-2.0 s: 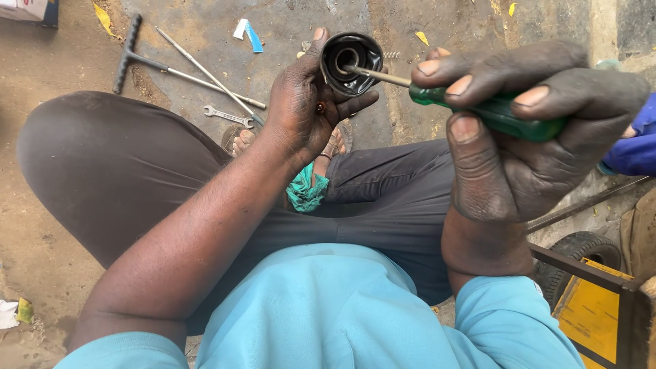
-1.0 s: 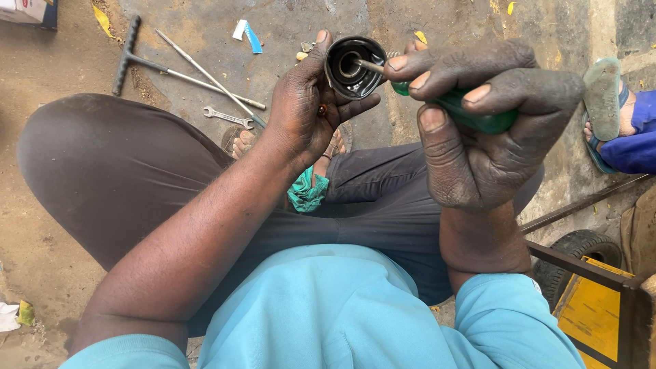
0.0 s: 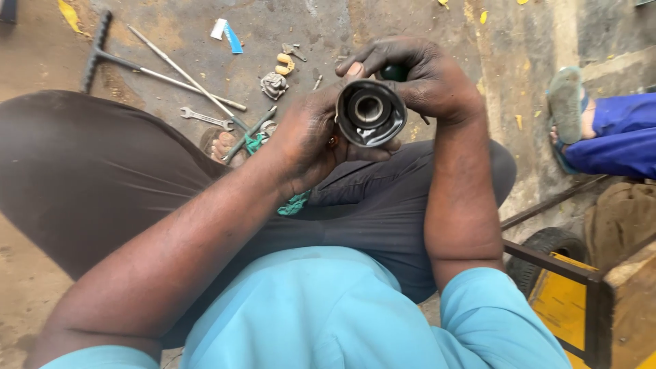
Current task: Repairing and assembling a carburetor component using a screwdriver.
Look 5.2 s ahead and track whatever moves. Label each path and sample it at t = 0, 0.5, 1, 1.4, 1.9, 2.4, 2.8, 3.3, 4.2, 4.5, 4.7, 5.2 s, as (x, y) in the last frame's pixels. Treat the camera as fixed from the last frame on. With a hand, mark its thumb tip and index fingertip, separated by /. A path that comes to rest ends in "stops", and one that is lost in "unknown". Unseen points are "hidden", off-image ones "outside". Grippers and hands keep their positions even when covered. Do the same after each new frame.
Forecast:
green-handled screwdriver: (394, 75) (389, 71) (380, 70) (382, 74) (398, 85) (417, 99) (337, 124) (331, 133) (353, 127) (380, 119) (409, 98) (407, 69)
black carburetor slide with rubber diaphragm: (370, 113) (376, 116) (385, 119) (375, 113) (377, 100) (335, 51) (327, 41) (329, 44) (317, 39) (324, 46) (323, 62) (329, 101)
small orange needle retainer: (333, 140) (332, 143) (332, 145) (331, 147) (317, 128) (303, 110) hidden hidden (298, 116) (336, 116) (367, 93) (365, 48)
left hand: (349, 73)/(387, 97) (347, 68)/(391, 99) (352, 74)/(391, 106) (346, 75)/(391, 99) (342, 79)/(387, 93) (299, 40)/(346, 41) (294, 39)/(336, 31) (295, 37)/(335, 32) (276, 23)/(334, 18) (275, 17)/(326, 37) (274, 20)/(321, 36) (331, 53)/(340, 68)
right hand: (373, 97)/(363, 81) (375, 87)/(365, 83) (366, 85)/(359, 83) (372, 92)/(362, 85) (370, 94)/(353, 79) (374, 105)/(379, 101) (295, 114)/(291, 93) (295, 122)/(289, 105) (301, 125)/(305, 115) (344, 127)/(352, 108) (378, 104)/(385, 62) (369, 58)/(377, 44)

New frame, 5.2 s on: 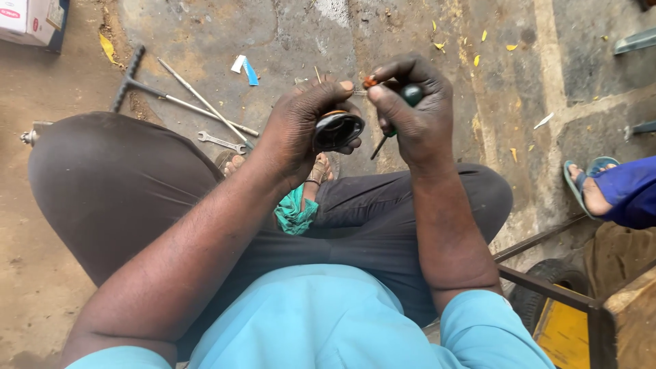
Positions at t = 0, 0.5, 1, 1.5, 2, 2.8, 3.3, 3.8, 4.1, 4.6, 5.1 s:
green-handled screwdriver: (406, 100) (400, 106) (419, 117) (420, 121) (418, 125) (410, 114) (414, 120) (409, 103) (440, 97) (441, 101) (380, 126)
black carburetor slide with rubber diaphragm: (337, 126) (339, 126) (341, 135) (341, 138) (345, 140) (335, 137) (335, 140) (337, 128) (331, 114) (336, 106) (329, 102)
small orange needle retainer: (369, 82) (361, 85) (369, 104) (373, 106) (375, 104) (363, 99) (367, 99) (364, 80) (403, 66) (405, 67) (337, 100)
thin metal jet needle: (318, 75) (315, 73) (330, 80) (335, 83) (334, 83) (328, 80) (331, 80) hidden hidden hidden hidden
left hand: (340, 85)/(347, 98) (349, 84)/(353, 93) (361, 95)/(363, 109) (362, 101)/(369, 113) (366, 105)/(370, 110) (346, 89)/(361, 107) (352, 95)/(368, 105) (331, 72)/(364, 92) (318, 71)/(367, 92) (306, 70)/(362, 90) (285, 62)/(328, 95)
right hand: (373, 90)/(380, 79) (356, 99)/(369, 95) (374, 107)/(381, 102) (381, 105)/(387, 106) (380, 105)/(388, 102) (372, 104)/(377, 98) (372, 124)/(378, 95) (373, 84)/(377, 86) (405, 74)/(414, 66) (407, 78)/(415, 64) (335, 106)/(344, 96)

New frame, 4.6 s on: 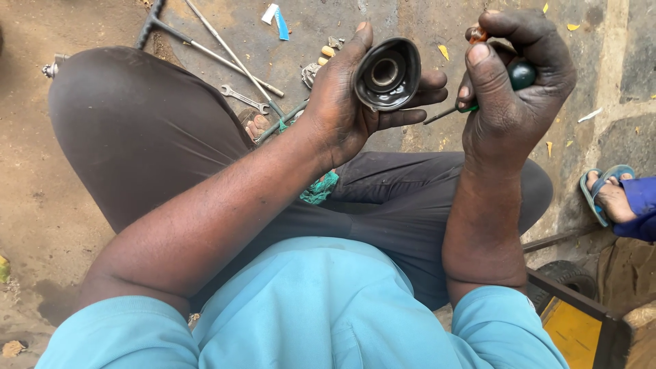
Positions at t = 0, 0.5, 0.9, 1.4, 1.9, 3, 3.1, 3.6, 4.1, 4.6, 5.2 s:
green-handled screwdriver: (512, 79) (437, 102) (423, 101) (421, 102) (524, 97) (458, 108) (454, 108) (443, 109) (455, 107) (456, 107) (470, 109)
black carburetor slide with rubber diaphragm: (386, 75) (377, 69) (383, 61) (388, 68) (380, 59) (376, 56) (377, 56) (378, 54) (374, 49) (381, 55) (380, 53)
small orange needle retainer: (477, 35) (392, 67) hidden hidden hidden hidden hidden hidden hidden hidden hidden
left hand: (359, 29)/(418, 58) (335, 18)/(376, 61) (350, 19)/(382, 57) (372, 31)/(386, 51) (362, 12)/(390, 40) (349, 20)/(372, 44) (350, 20)/(373, 42) (349, 21)/(370, 42) (343, 22)/(366, 36) (348, 26)/(373, 46) (348, 26)/(371, 41)
right hand: (476, 49)/(489, 32) (389, 74)/(402, 62) (386, 71)/(391, 60) (393, 73)/(399, 73) (526, 100)/(583, 95) (456, 133)/(524, 128) (454, 135)/(517, 132) (443, 134)/(501, 132) (453, 137)/(517, 141) (456, 131)/(517, 129) (470, 137)/(540, 140)

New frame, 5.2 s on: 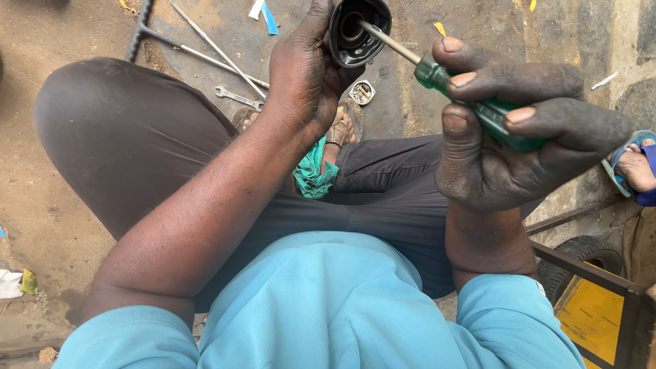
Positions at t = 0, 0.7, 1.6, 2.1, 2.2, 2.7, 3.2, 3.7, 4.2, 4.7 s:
green-handled screwdriver: (443, 82) (442, 82) (452, 85) (446, 89) (447, 89) (449, 90) (457, 86) (469, 87) (436, 92) (457, 91)
black carburetor slide with rubber diaphragm: (359, 31) (361, 33) (361, 34) (360, 36) (359, 36) (359, 34) (360, 34) (356, 36) (343, 39) (362, 40)
left hand: (320, 6)/(349, 19) (323, 7)/(351, 22) (325, 8)/(346, 23) (321, 8)/(347, 21) (320, 8)/(345, 22) (317, 7)/(343, 19) (320, 10)/(348, 20) (317, 13)/(349, 14) (318, 17)/(348, 15) (333, 10)/(350, 28)
right hand: (446, 113)/(521, 109) (439, 105)/(516, 100) (453, 107)/(521, 103) (438, 114)/(513, 106) (439, 114)/(519, 107) (441, 117)/(511, 106) (449, 108)/(528, 105) (454, 103)/(549, 95) (423, 125)/(480, 100) (456, 120)/(533, 108)

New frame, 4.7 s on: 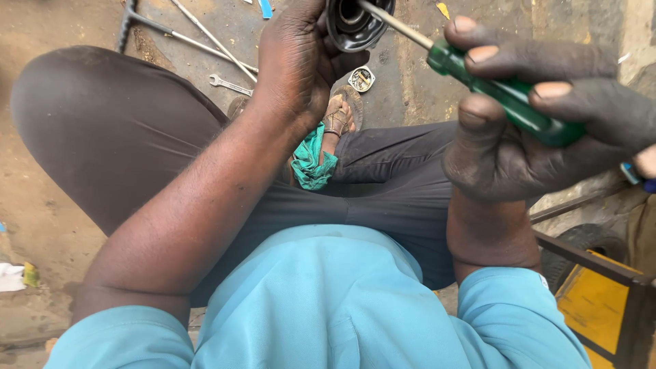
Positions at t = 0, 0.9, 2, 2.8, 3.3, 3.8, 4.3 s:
green-handled screwdriver: (463, 71) (435, 77) (415, 95) (435, 88) (454, 77) (620, 70) (421, 37)
black carburetor slide with rubber diaphragm: (359, 17) (365, 21) (354, 18) (356, 24) (342, 16) (381, 70) (385, 95)
left hand: outside/(345, 5) outside/(353, 8) outside/(334, 8) outside/(338, 2) outside/(339, 3) (360, 12)/(389, 41) (351, 25)/(383, 53)
right hand: (462, 103)/(550, 88) (426, 106)/(496, 96) (400, 132)/(462, 133) (435, 123)/(507, 112) (466, 106)/(527, 97) outside/(648, 52) (407, 41)/(389, 30)

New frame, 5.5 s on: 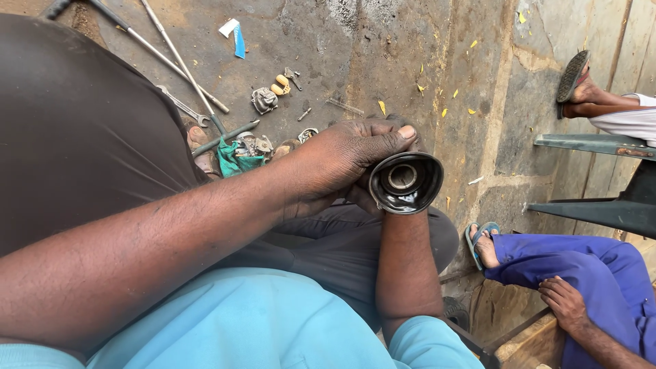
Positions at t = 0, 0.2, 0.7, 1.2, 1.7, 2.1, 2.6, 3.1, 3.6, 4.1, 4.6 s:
green-handled screwdriver: hidden hidden hidden (411, 129) (433, 161) (410, 158) (446, 154) (435, 136) (421, 135) (314, 146) hidden
black carburetor slide with rubber diaphragm: (405, 181) (403, 177) (402, 179) (381, 147) (370, 121) (367, 123) (397, 119) (403, 125) hidden hidden hidden
thin metal jet needle: hidden hidden hidden hidden (400, 132) (378, 128) (354, 123) (356, 157) (404, 114) hidden hidden
left hand: (407, 131)/(413, 161) (407, 128)/(414, 157) (412, 128)/(420, 158) (394, 106)/(392, 106) (370, 68)/(387, 94) (362, 71)/(390, 93) (373, 76)/(391, 102) (399, 101)/(407, 129) (323, 65)/(343, 84) (309, 80)/(331, 98) (336, 57)/(358, 79)
right hand: (543, 290)/(534, 283) (544, 289)/(534, 283) (559, 272)/(544, 272) (403, 124)/(392, 114) (401, 134)/(409, 132) (362, 146)/(390, 109) (404, 131)/(431, 104) (424, 109)/(418, 83) (388, 108)/(396, 111) (301, 156)/(299, 144) (212, 159)/(205, 138)

